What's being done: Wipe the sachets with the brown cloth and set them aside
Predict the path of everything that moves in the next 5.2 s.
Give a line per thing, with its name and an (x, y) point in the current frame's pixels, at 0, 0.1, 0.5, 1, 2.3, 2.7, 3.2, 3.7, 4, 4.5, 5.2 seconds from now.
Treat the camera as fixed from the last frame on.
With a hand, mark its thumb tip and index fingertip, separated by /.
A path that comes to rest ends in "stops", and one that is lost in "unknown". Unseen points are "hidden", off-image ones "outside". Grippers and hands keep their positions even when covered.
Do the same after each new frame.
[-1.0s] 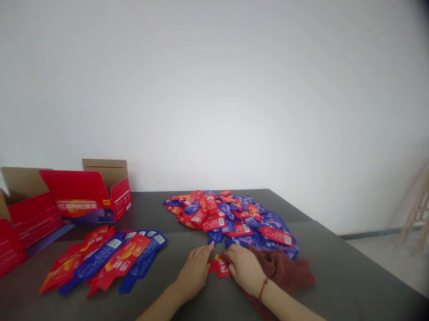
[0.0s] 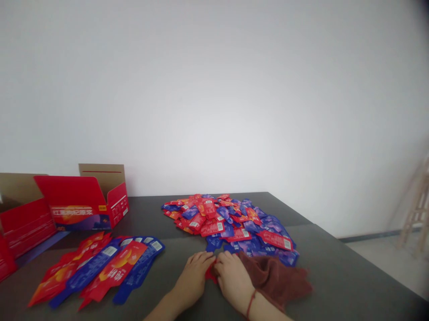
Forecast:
brown cloth: (276, 278) (267, 276) (295, 286) (282, 277) (297, 281) (293, 278) (297, 279) (298, 274) (307, 286) (295, 283) (275, 276)
red and orange sachet: (212, 273) (214, 272) (222, 267) (219, 268) (227, 271) (183, 271) (156, 252) stops
red and orange sachet: hidden hidden hidden hidden hidden hidden (195, 223) (196, 222) (227, 272) (224, 273) (215, 276)
left hand: (202, 275)/(217, 259) (203, 275)/(217, 259) (200, 274)/(216, 261) (199, 273)/(215, 260) (242, 286)/(243, 263) (176, 279)/(186, 267) (180, 244)/(185, 234) (200, 235)/(202, 236) (214, 270)/(215, 264) (212, 286)/(214, 260) (209, 276)/(212, 276)
right hand: (220, 274)/(215, 274) (213, 278)/(208, 276) (241, 267)/(235, 268) (231, 280)/(224, 279) (252, 265)/(239, 256) (250, 266)/(239, 259) (249, 266)/(238, 260) (250, 265)/(239, 258) (256, 256)/(244, 247) (245, 263)/(234, 256) (219, 277)/(213, 274)

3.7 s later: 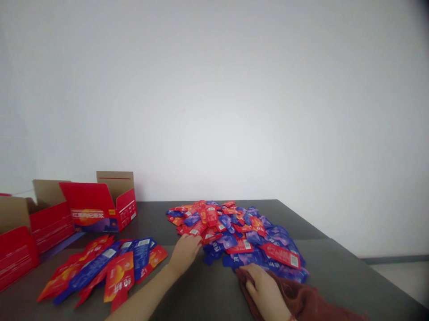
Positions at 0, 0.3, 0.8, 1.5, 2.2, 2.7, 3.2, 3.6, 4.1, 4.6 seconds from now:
brown cloth: (306, 299) (315, 316) (300, 310) (276, 299) (272, 298) (287, 306) (293, 305) (293, 305) (277, 302) (294, 312)
red and orange sachet: (196, 231) (224, 287) (221, 288) (211, 290) (205, 290) (214, 287) (220, 287) (223, 286) (209, 288) (218, 285)
left hand: (199, 245)/(202, 245) (210, 284)/(213, 278) (208, 302)/(212, 273) (205, 290)/(208, 291) (199, 285)/(211, 266) (199, 285)/(212, 268) (200, 285)/(212, 272) (200, 285)/(211, 274) (199, 285)/(212, 271) (200, 285)/(212, 271)
right hand: (250, 282)/(239, 273) (257, 273)/(244, 262) (243, 280)/(232, 271) (215, 293)/(209, 288) (212, 297)/(209, 293) (224, 286)/(223, 287) (239, 297)/(226, 294) (242, 313)/(225, 308) (220, 287)/(214, 284) (232, 281)/(227, 282)

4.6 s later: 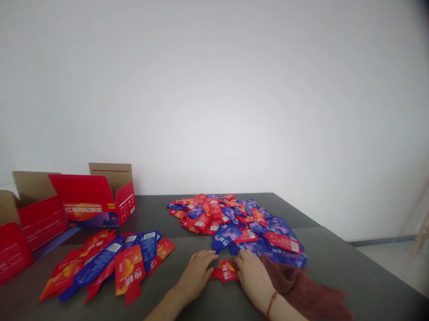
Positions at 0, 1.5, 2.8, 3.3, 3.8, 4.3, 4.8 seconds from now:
brown cloth: (298, 288) (281, 280) (307, 289) (279, 278) (276, 283) (292, 290) (282, 289)
red and orange sachet: (227, 270) (216, 274) (232, 273) (217, 275) (214, 269) (225, 272) (216, 272)
left hand: (209, 271)/(219, 258) (206, 271)/(219, 259) (206, 270)/(212, 264) (208, 275)/(216, 263) (208, 273)/(215, 270) (211, 275)/(223, 267) (217, 279)/(224, 268)
right hand: (239, 266)/(234, 267) (226, 273)/(220, 272) (250, 265)/(242, 266) (222, 277)/(217, 277) (221, 269)/(219, 274) (240, 263)/(234, 267) (227, 269)/(224, 274)

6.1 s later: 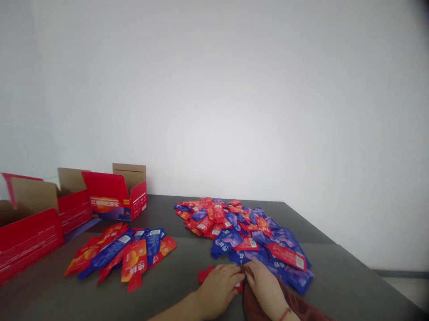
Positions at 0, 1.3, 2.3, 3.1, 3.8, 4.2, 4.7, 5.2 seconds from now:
brown cloth: (292, 303) (299, 314) outside (293, 306) (280, 304) (297, 313) (280, 298) (273, 298)
red and orange sachet: (218, 277) (154, 254) stops
blue and purple sachet: hidden (247, 258) (228, 277) (225, 280) (215, 275) (225, 279) (217, 276) (212, 273)
left hand: (236, 293)/(246, 279) (180, 247)/(183, 240) (207, 271)/(212, 269) (208, 278)/(213, 263) (210, 280)/(217, 266) stops
right hand: (248, 270)/(242, 272) (247, 272)/(242, 275) (243, 276)/(238, 275) (239, 285)/(230, 284) (222, 278)/(218, 279) (243, 283)/(233, 279) (226, 291)/(217, 284) (221, 278)/(217, 276)

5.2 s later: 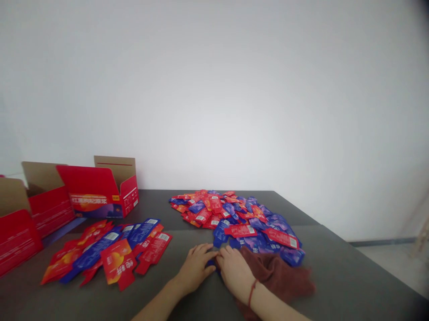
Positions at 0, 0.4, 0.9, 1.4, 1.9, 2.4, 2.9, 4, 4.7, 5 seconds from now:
brown cloth: (272, 276) (305, 293) (284, 295) (295, 287) (281, 276) (273, 280) (284, 279) (311, 294) (307, 291) (306, 287)
blue and purple sachet: (214, 261) (228, 263) (229, 260) (228, 273) (219, 269) (212, 261) hidden (241, 270) (235, 270) (186, 252)
left hand: (212, 270)/(219, 255) (212, 272)/(213, 259) (212, 257)/(212, 259) (212, 275)/(216, 271) (207, 273)/(220, 252) (204, 272)/(221, 253) (216, 276)/(232, 267) (227, 281)/(231, 268) (216, 280)/(232, 269) (167, 261)/(183, 254)
right hand: (224, 265)/(218, 263) (257, 273)/(246, 273) (255, 245)/(243, 239) (240, 269)/(234, 272) (230, 290)/(220, 277) (217, 280)/(211, 275) (233, 295)/(221, 290) (256, 263)/(251, 267) (253, 259)/(248, 263) (252, 260)/(249, 265)

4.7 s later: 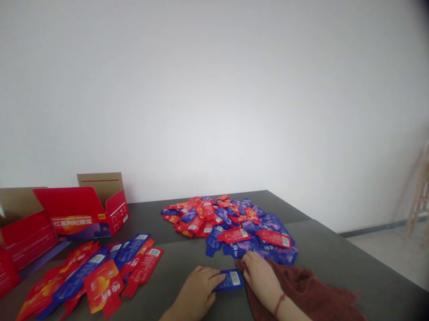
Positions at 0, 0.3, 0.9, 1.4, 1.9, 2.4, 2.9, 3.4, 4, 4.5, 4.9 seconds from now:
brown cloth: (302, 292) (300, 289) (300, 291) (301, 286) (290, 293) (282, 297) (273, 289) (263, 286) (260, 283) (288, 291) (265, 287)
blue and purple sachet: (228, 280) (177, 267) (150, 273) stops
blue and purple sachet: (214, 240) (214, 240) (214, 240) (203, 245) (227, 270) (217, 274) (214, 271) (202, 275) (200, 277) (218, 271) (208, 272)
left hand: (210, 293)/(226, 279) (159, 279)/(176, 269) (193, 255)/(192, 241) (194, 244)/(198, 242) (214, 288)/(222, 278) (202, 279)/(205, 261) (201, 280)/(206, 263) (197, 287)/(209, 264) (194, 289)/(211, 267) (207, 284)/(211, 267) (200, 280)/(212, 266)
right hand: (247, 265)/(243, 270) (246, 266)/(244, 272) (247, 268)/(242, 271) (246, 258)/(243, 262) (250, 248)/(246, 251) (230, 270)/(227, 273) (223, 285)/(219, 286) (210, 278)/(209, 278) (207, 287)/(205, 286) (239, 265)/(236, 269) (217, 263)/(216, 265)

